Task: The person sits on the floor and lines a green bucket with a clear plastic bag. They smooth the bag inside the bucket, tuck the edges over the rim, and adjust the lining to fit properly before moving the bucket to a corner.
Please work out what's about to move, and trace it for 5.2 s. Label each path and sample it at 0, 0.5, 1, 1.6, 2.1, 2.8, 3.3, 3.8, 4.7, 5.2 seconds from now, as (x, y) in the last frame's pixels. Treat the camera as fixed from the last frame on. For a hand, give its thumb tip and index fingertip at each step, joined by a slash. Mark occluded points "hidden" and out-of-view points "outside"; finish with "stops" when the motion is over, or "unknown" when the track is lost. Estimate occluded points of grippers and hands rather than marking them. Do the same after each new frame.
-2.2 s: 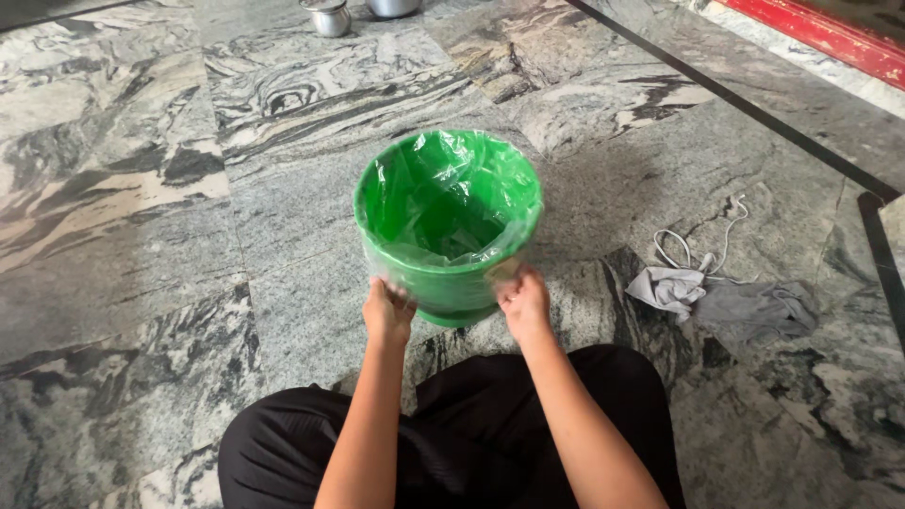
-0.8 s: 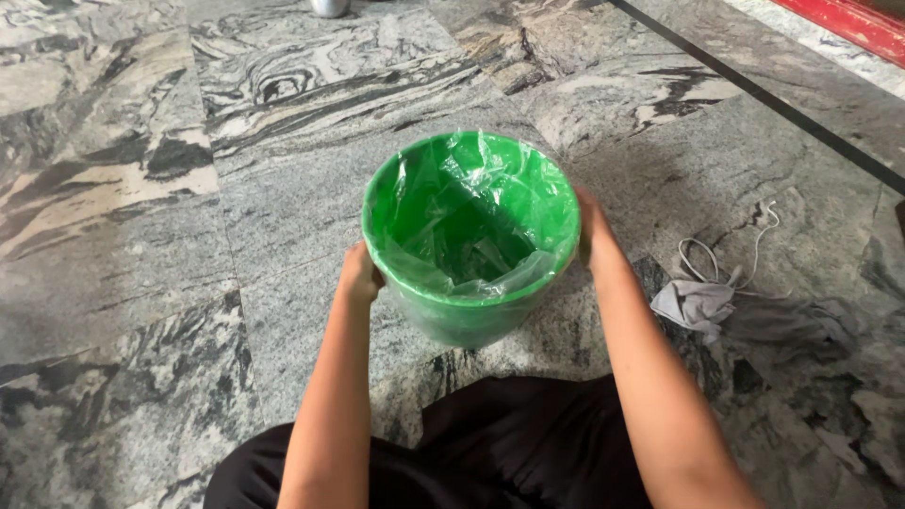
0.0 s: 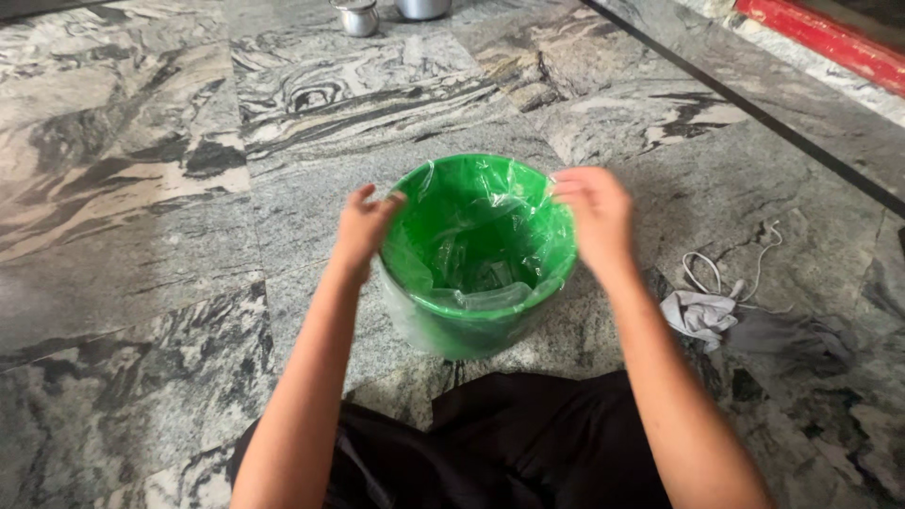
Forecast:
green plastic bucket: (477, 252) (498, 264) (500, 274) (488, 261) (482, 265) (483, 254) (473, 241) (475, 241) (467, 264) (460, 260)
clear plastic bag: (479, 239) (500, 260) (516, 278) (518, 266) (513, 272) (497, 256) (477, 239) (480, 242) (470, 269) (465, 269)
left hand: (390, 204)/(369, 188) (416, 265)/(416, 219) (406, 292)/(407, 228) (401, 276)/(398, 216) (402, 273)/(398, 221) (398, 269)/(394, 211) (427, 248)/(416, 206) (541, 210)/(531, 204) (513, 304)/(499, 288) (493, 284)/(487, 282)
right hand: (569, 194)/(561, 182) (458, 321)/(467, 318) (464, 255)/(462, 251) (445, 273)/(449, 267) (455, 256)/(467, 258) (445, 255)/(444, 241) (543, 194)/(545, 179) (552, 217)/(550, 210) (539, 224)/(535, 202) (530, 221)/(524, 202)

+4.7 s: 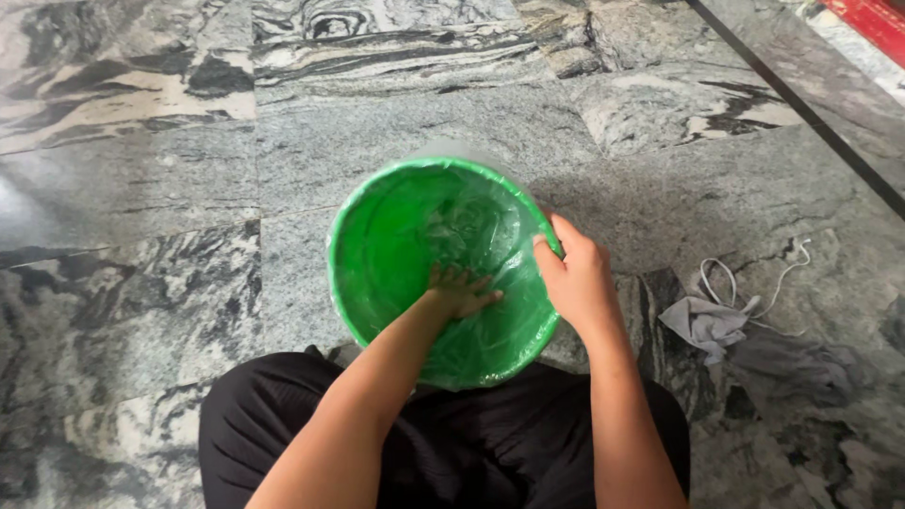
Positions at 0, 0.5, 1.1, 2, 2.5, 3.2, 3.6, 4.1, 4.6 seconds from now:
green plastic bucket: (447, 273) (440, 266) (451, 246) (453, 249) (444, 270) (445, 293) (421, 309) (439, 296) (424, 291)
clear plastic bag: (455, 262) (451, 257) (467, 247) (467, 248) (456, 263) (456, 284) (431, 294) (447, 282) (433, 278)
left hand: (499, 297)/(488, 274) (483, 267)/(477, 262) (487, 228)/(480, 210) (495, 273)/(486, 212) (492, 305)/(483, 237) (485, 297)/(475, 263) (496, 231)/(509, 240) (440, 259)/(436, 261) (413, 264)/(417, 250)
right hand: (537, 239)/(538, 209) (527, 234)/(524, 207) (541, 225)/(536, 207) (549, 242)/(538, 222) (548, 259)/(543, 246) (551, 297)/(548, 275) (532, 308)/(527, 280) (546, 313)/(542, 290) (536, 304)/(534, 280)

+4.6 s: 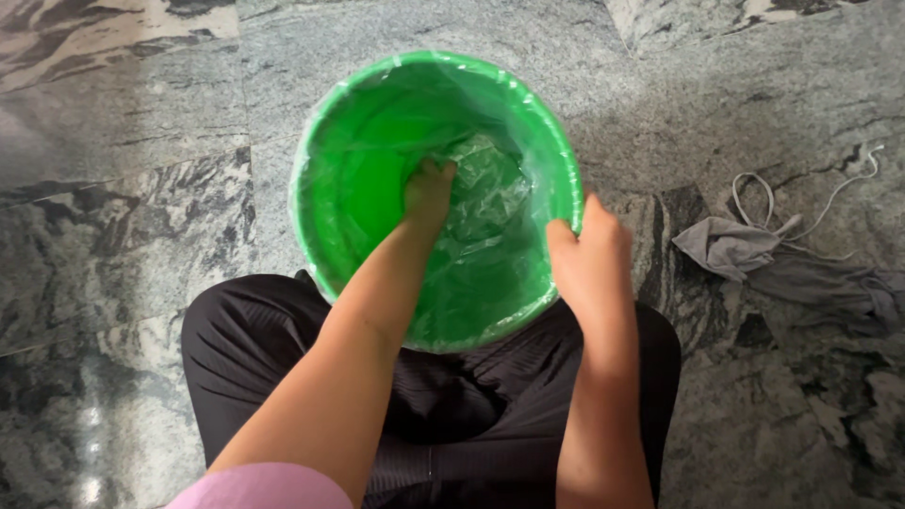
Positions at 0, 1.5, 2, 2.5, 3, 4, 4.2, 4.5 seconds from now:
green plastic bucket: (438, 201) (446, 206) (438, 206) (429, 210) (457, 218) (536, 237) (540, 238) (554, 228)
clear plastic bag: (455, 197) (456, 201) (455, 200) (447, 202) (459, 205) (547, 230) (550, 231) (557, 223)
left hand: (438, 187)/(443, 171) (488, 259)/(487, 257) (495, 191)/(494, 148) (501, 184)/(490, 142) (423, 101)/(417, 57) (522, 139)/(523, 123) (539, 138)/(535, 126) (570, 121)/(550, 121)
right hand: (560, 220)/(561, 194) (566, 214)/(567, 183) (565, 207)/(562, 179) (559, 192)/(561, 159) (557, 204)/(566, 175) (468, 237)/(481, 225) (528, 190)/(535, 168) (495, 188)/(500, 177)

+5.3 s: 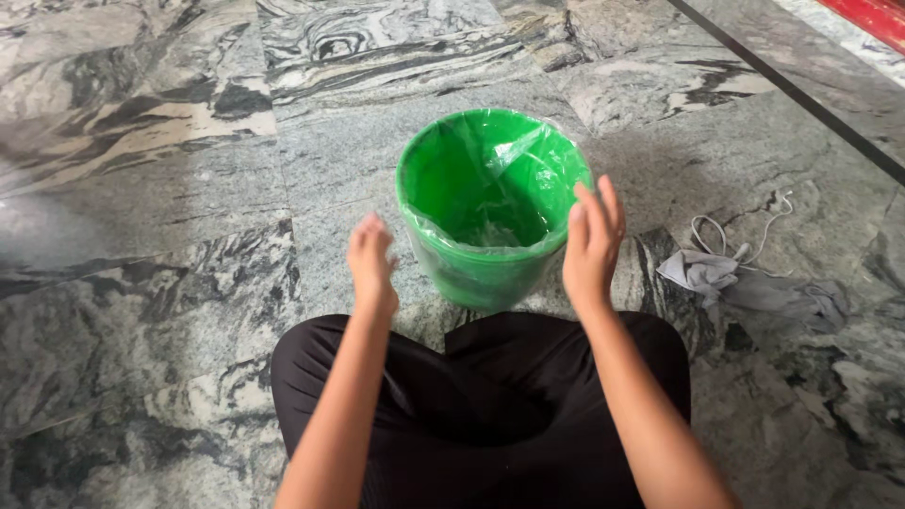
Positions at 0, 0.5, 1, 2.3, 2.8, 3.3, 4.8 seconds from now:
green plastic bucket: (492, 206) (492, 206) (492, 206) (490, 185) (475, 203) (482, 200) (477, 187)
clear plastic bag: (493, 191) (491, 190) (491, 189) (493, 173) (478, 189) (485, 186) (479, 173)
left hand: (377, 225)/(374, 218) (426, 273)/(439, 271) (418, 269)/(433, 274) (397, 243)/(413, 254) (389, 253)/(414, 248) (402, 248)/(414, 255) (406, 265)/(412, 265)
right hand: (578, 208)/(584, 184) (565, 256)/(549, 255) (568, 255)/(552, 250) (424, 229)/(444, 230) (513, 233)/(515, 243) (486, 241)/(487, 246) (547, 254)/(534, 260)

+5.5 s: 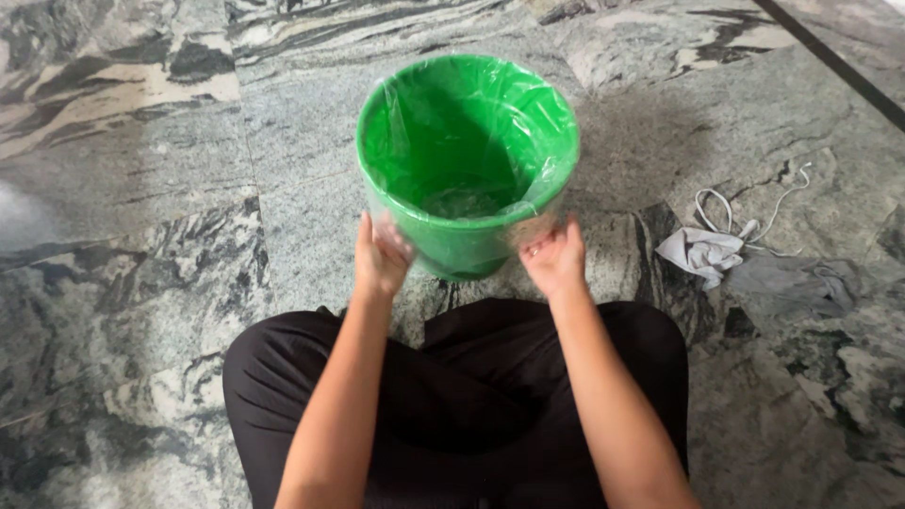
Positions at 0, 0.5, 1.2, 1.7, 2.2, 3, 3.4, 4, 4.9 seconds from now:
green plastic bucket: (468, 165) (463, 154) (477, 163) (503, 174) (497, 179) (513, 186) (518, 174) (517, 185) (538, 178)
clear plastic bag: (468, 153) (465, 142) (478, 143) (499, 151) (493, 153) (512, 159) (515, 149) (516, 162) (534, 153)
left hand: (367, 216)/(388, 221) (372, 207)/(391, 211) (554, 218)/(545, 182) (498, 242)/(511, 217) (462, 248)/(459, 228) (455, 245)/(458, 211) (471, 236)/(453, 215) (529, 259)/(526, 189) (518, 257)/(517, 210)
right hand: (570, 216)/(544, 213) (550, 192)/(545, 189) (598, 161)/(584, 172) (603, 199)/(555, 199) (603, 180)/(568, 180) (548, 251)/(551, 240) (502, 242)/(522, 234) (541, 240)/(540, 234) (562, 220)/(556, 221)

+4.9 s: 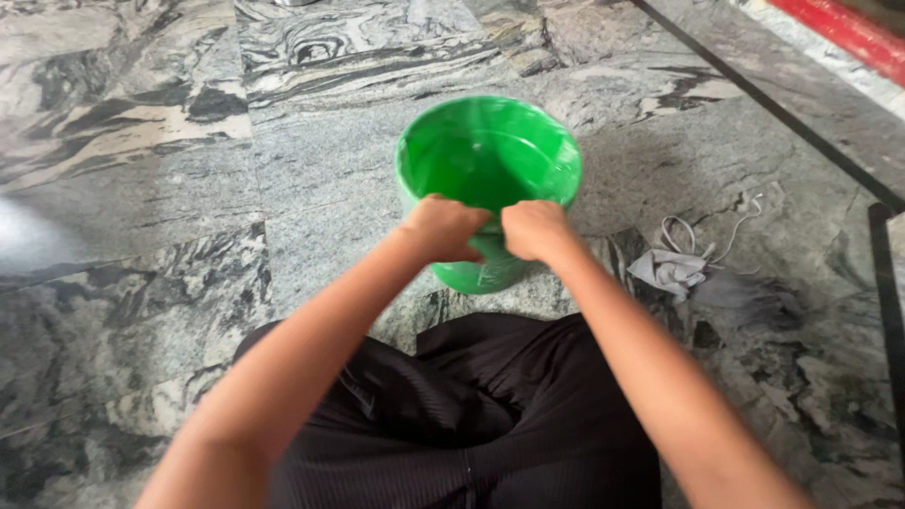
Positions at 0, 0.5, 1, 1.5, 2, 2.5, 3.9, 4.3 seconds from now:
left hand: (475, 265)/(476, 224) (455, 244)/(430, 229) (489, 253)/(492, 222) (462, 249)/(445, 233) (414, 221)/(412, 208) (457, 265)/(459, 230) (452, 178)/(447, 202) (449, 173)/(441, 200)
right hand: (515, 233)/(512, 235) (532, 236)/(510, 235) (502, 245)/(506, 247) (551, 244)/(533, 246) (547, 237)/(532, 241) (496, 253)/(496, 252) (455, 203)/(474, 221) (543, 185)/(546, 194)

